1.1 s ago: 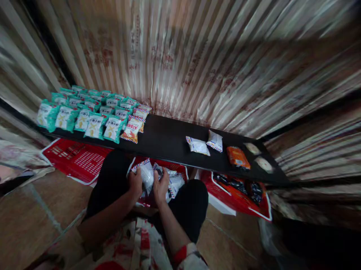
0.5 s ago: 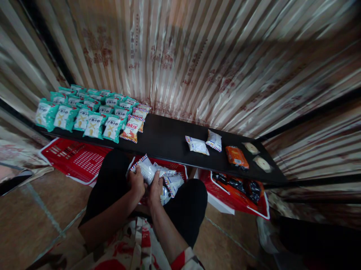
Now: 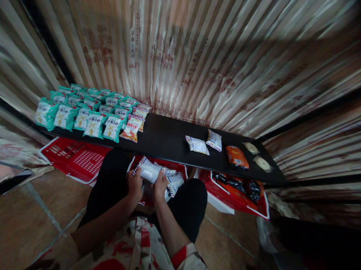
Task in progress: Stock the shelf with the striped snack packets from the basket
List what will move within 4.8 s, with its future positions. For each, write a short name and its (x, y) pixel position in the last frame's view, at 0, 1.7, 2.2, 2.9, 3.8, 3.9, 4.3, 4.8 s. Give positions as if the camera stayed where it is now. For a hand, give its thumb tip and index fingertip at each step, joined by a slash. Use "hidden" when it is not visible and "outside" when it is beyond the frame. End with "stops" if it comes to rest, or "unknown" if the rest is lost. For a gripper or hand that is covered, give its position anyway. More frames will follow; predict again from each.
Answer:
striped-edge shrimp snack packet: (149, 173) (154, 178) (154, 179) (150, 180) (151, 174) (152, 173) (155, 169) (157, 163)
left hand: (141, 168)/(141, 169) (149, 187)/(158, 183) (155, 190)/(158, 181) (154, 170)/(151, 173) (156, 166)/(151, 167) (155, 164)/(152, 165) (155, 157)/(152, 153) (153, 156)/(155, 158)

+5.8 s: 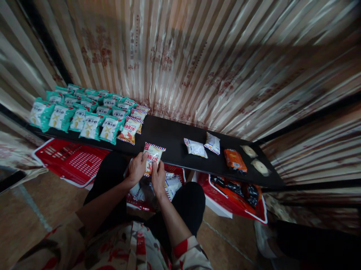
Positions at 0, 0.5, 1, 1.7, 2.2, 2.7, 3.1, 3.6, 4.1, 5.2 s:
striped-edge shrimp snack packet: (152, 159) (155, 154) (154, 148) (154, 140) (155, 134) (157, 128) (158, 123) (158, 119) (156, 117) (155, 116)
left hand: (146, 154)/(146, 159) (148, 151)/(150, 151) (149, 147)/(148, 143) (148, 140)/(149, 137) (150, 135)/(149, 132) (151, 129)/(152, 126) (153, 126)/(152, 121) (154, 124)/(153, 118) stops
right hand: (155, 162)/(156, 159) (158, 157)/(159, 155) (157, 151)/(157, 150) (155, 144)/(156, 144) (157, 138)/(157, 139) (158, 132)/(159, 133) (159, 127)/(159, 129) (159, 123)/(158, 125) (157, 120)/(157, 123) (156, 118)/(160, 116)

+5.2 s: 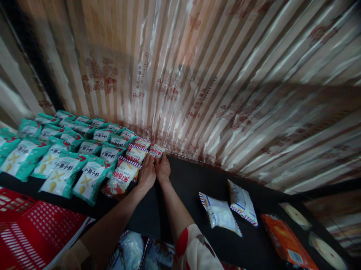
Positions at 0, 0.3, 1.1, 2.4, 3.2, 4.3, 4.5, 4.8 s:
left hand: (152, 166)/(152, 157) (152, 166)/(153, 157) (153, 175)/(157, 166) outside/(160, 263) outside (133, 265)/outside (136, 259)/(134, 268) (140, 262)/outside
right hand: (158, 158)/(164, 153) (157, 158)/(163, 153) (161, 168)/(165, 163) (159, 267)/(151, 249) outside/(178, 264) outside/(164, 265) outside/(154, 269) outside

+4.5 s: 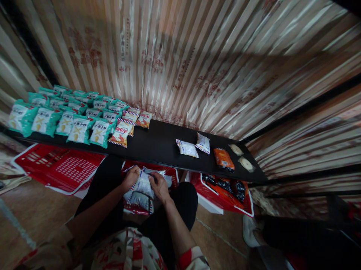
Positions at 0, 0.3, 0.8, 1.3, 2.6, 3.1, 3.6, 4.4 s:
striped-edge shrimp snack packet: (144, 184) (142, 186) (144, 182) (146, 176) (143, 167) (143, 163) (144, 165) (147, 169)
left hand: (139, 170)/(139, 173) (142, 170)/(140, 173) (146, 164)/(144, 169) (142, 159)/(144, 164) (139, 162)/(137, 160) (136, 157)/(135, 157) (136, 159)/(136, 159) (142, 168)/(138, 164)
right hand: (150, 177)/(150, 174) (147, 178)/(145, 179) (148, 175)/(146, 180) (154, 169)/(150, 171) (150, 167)/(150, 168) (148, 171)/(152, 168) (150, 172)/(147, 172) (161, 172)/(154, 173)

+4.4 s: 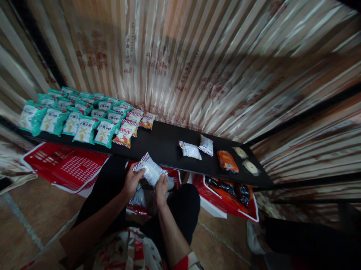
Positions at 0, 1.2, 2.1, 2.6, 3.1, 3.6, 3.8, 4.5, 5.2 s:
striped-edge shrimp snack packet: (150, 170) (153, 177) (157, 183) (159, 184) (156, 183) (151, 182) (150, 182) (152, 176) (154, 166)
left hand: (145, 169)/(141, 165) (144, 179)/(151, 167) (152, 205)/(158, 178) (146, 194)/(160, 180) (142, 193)/(155, 178) (149, 190)/(154, 176) (151, 190)/(155, 176) (152, 179)/(152, 170) (153, 168)/(152, 161)
right hand: (164, 174)/(157, 174) (162, 168)/(161, 174) (160, 171)/(160, 177) (158, 172)/(160, 179) (157, 171)/(158, 179) (159, 174)/(152, 173) (158, 178)/(151, 174) (158, 175)/(154, 175) (164, 163)/(153, 164)

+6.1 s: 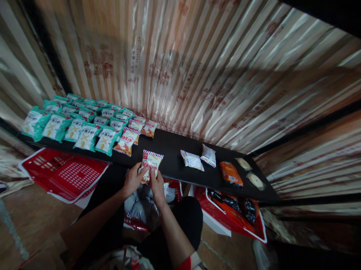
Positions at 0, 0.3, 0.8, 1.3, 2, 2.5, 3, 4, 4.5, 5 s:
striped-edge shrimp snack packet: (150, 166) (150, 165) (151, 157) (153, 147) (153, 138) (150, 133) stops
left hand: (146, 168)/(145, 164) (146, 165)/(145, 163) (145, 160)/(145, 155) (146, 152)/(144, 145) (147, 147)/(146, 137) stops
right hand: (153, 169)/(150, 169) (150, 168)/(149, 167) (151, 161)/(150, 161) (151, 153)/(152, 152) (151, 143)/(152, 143) (149, 138)/(151, 139) (148, 137)/(150, 138) (152, 135)/(154, 136) (149, 135)/(151, 137) (149, 136)/(151, 137)

